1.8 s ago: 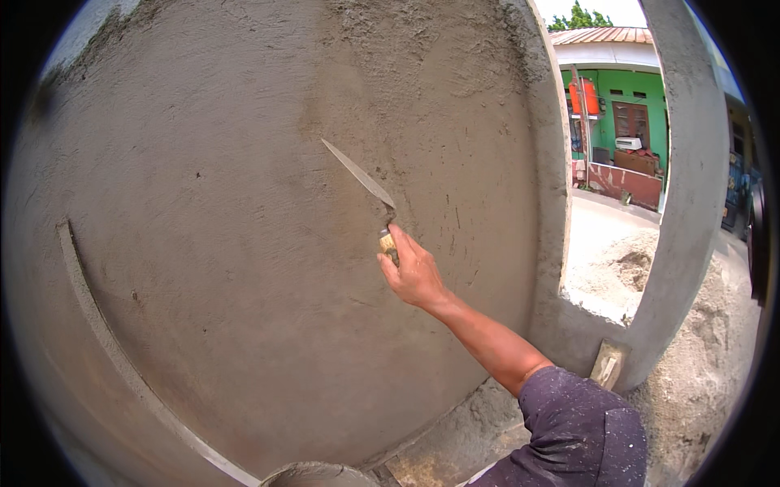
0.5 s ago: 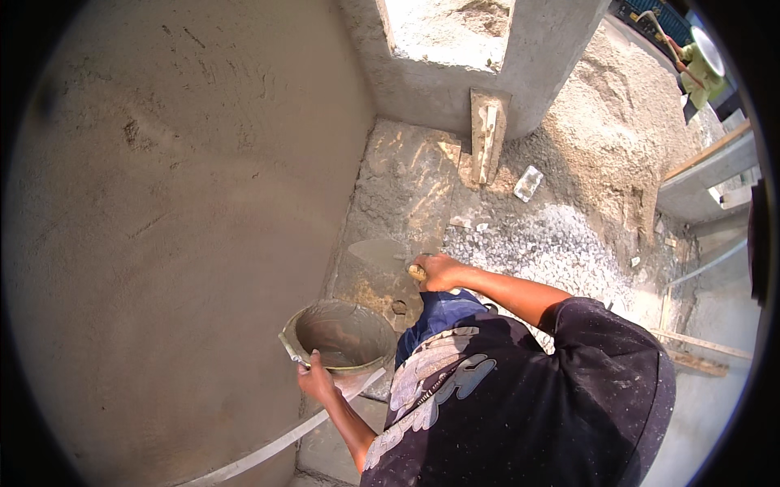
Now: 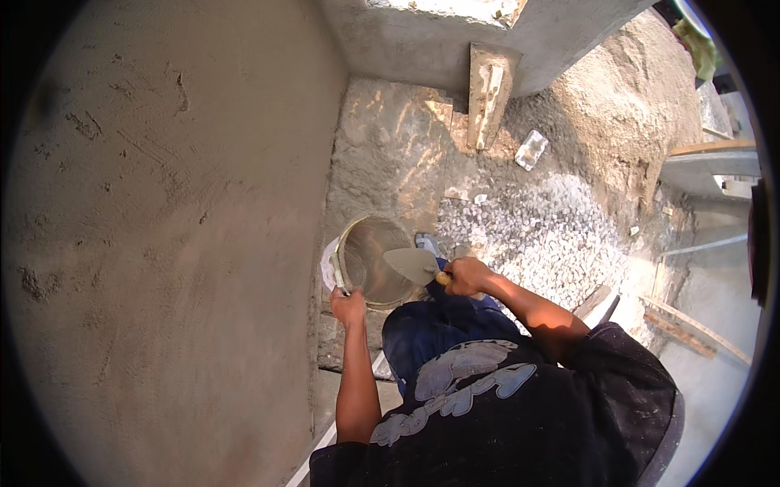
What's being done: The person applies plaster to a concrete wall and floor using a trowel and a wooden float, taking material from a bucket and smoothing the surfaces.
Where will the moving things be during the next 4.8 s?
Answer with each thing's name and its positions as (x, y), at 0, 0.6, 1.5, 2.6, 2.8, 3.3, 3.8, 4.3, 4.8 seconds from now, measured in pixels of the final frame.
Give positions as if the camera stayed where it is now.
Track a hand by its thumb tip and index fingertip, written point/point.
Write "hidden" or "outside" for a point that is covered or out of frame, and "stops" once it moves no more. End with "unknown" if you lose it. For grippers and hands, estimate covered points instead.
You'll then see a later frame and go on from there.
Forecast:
pointed steel trowel with wooden handle: (418, 267) (449, 230) (428, 136) (428, 136) (428, 136) (428, 136) hidden hidden hidden
plaster bucket: (377, 259) (409, 197) (412, 116) (413, 139) (413, 139) (413, 139) hidden hidden hidden
long wooden float: (489, 96) (489, 96) (483, 86) (475, 178) (399, 167) (64, 375) hidden hidden hidden
left hand: (357, 288)/(346, 286) (395, 236)/(386, 235) (398, 166)/(394, 166) (284, 337)/(273, 344) (195, 382)/(189, 389) unknown
right hand: (448, 289)/(451, 277) (476, 257)/(474, 243) (480, 110)/(479, 105) (513, 204)/(517, 191) (463, 192)/(463, 169) (173, 278)/(137, 266) unknown

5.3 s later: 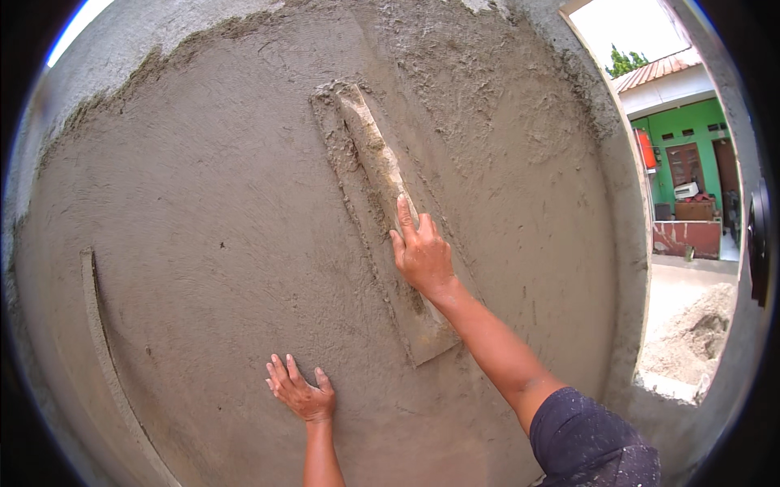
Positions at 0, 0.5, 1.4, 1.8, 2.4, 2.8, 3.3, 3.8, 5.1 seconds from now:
long wooden float: (392, 219) (375, 98) (426, 224) (379, 148) (413, 93) (473, 150) (410, 240) (398, 99) (495, 110)
right hand: (395, 238)/(403, 199) (360, 71)/(370, 46) (433, 255)/(444, 219) (364, 125)/(370, 92) (398, 69)/(409, 45) (470, 137)/(484, 111) (427, 273)/(424, 240) (380, 68)/(390, 43) (482, 78)/(492, 59)

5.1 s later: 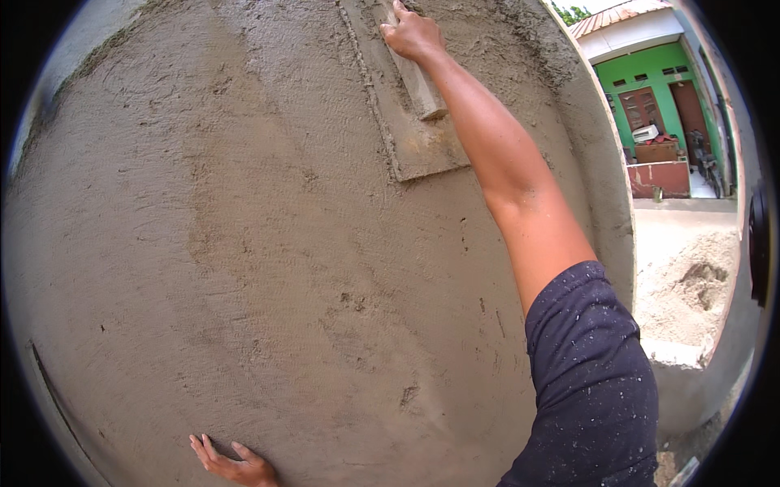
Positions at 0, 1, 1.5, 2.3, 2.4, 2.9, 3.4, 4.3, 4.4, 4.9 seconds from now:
long wooden float: (408, 67) (273, 203) (337, 83) (388, 56) (410, 55) (509, 112) (480, 235) (536, 118) (546, 138) (554, 268)
right hand: (382, 28)/(395, 3) (274, 207)/(248, 159) (309, 46)/(319, 12) (368, 17)/outside (393, 12)/outside (501, 87)/(512, 67) (505, 281)/(517, 248) (531, 99)/(540, 81) (545, 125)/(556, 106) (557, 291)/(573, 270)

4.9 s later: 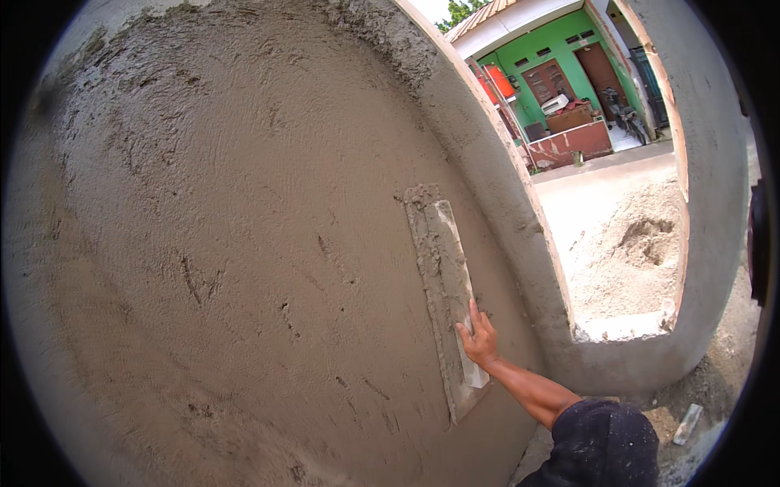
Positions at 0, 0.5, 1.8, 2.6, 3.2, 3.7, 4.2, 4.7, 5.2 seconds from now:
long wooden float: (448, 298) (246, 173) (434, 181) (254, 107) (366, 74) (469, 242) (412, 212) (272, 135) (273, 320)
right hand: (458, 322)/(472, 295) (232, 171)/(220, 127) (439, 184)/(449, 157) (228, 81)/(233, 48) (349, 53)/(361, 34) (479, 259)/(490, 235) (413, 198)/(427, 169) (240, 97)/(251, 62) (312, 344)/(290, 306)

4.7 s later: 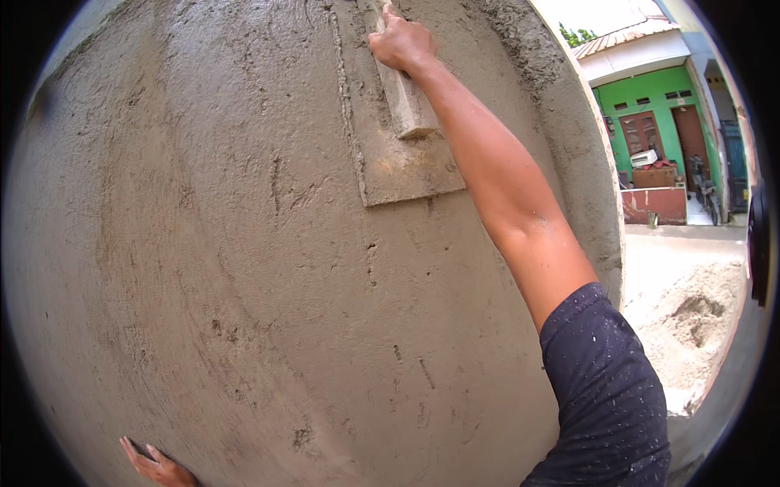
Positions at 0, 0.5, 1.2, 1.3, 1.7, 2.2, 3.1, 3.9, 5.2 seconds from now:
long wooden float: (396, 85) (352, 257) (192, 110) (179, 150) (155, 193) (142, 246) (141, 182) (161, 85) (201, 88)
right hand: (374, 39)/(389, 12) (383, 300)/(381, 246) (162, 77)/(167, 40) (149, 120)/(156, 73) (131, 164)/(137, 109) (122, 227)/(128, 167) (120, 148)/(130, 94) (136, 63)/(152, 33) (174, 56)/(195, 15)

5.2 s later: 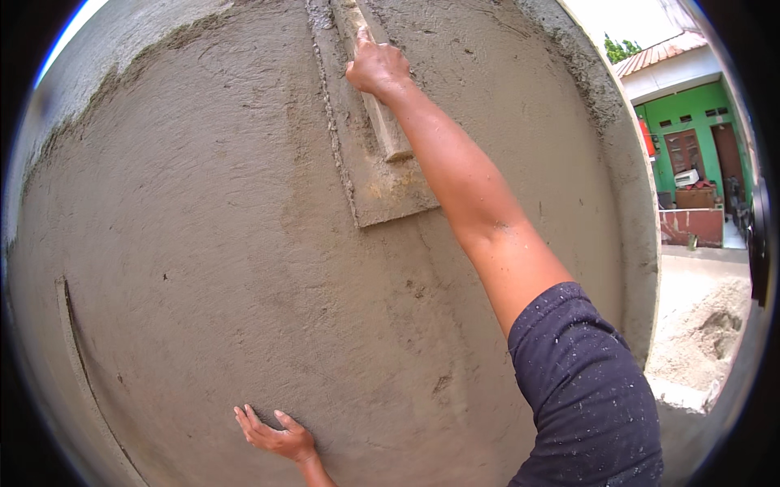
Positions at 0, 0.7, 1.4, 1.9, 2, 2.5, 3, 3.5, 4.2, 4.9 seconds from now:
long wooden float: (375, 97) (427, 88) (505, 84) (563, 116) (581, 137) (560, 353) (427, 314) (413, 359) (377, 315) (323, 444)
left hand: (275, 413)/(247, 408) (270, 413)/(243, 408) (266, 414)/(236, 412) (256, 421)/(227, 420) (257, 419)/(229, 416) (271, 415)/(242, 408) (234, 436)/(206, 424) (235, 436)/(210, 424) (233, 436)/(207, 425) (247, 481)/(231, 471)
right hand: (354, 64)/(367, 32) (409, 55)/(414, 26) (487, 51)/(497, 39) (559, 97)/(568, 79) (578, 128)/(588, 108) (558, 364)/(582, 344) (431, 335)/(458, 300) (422, 405)/(451, 386) (384, 342)/(416, 316) (346, 482)/(354, 465)

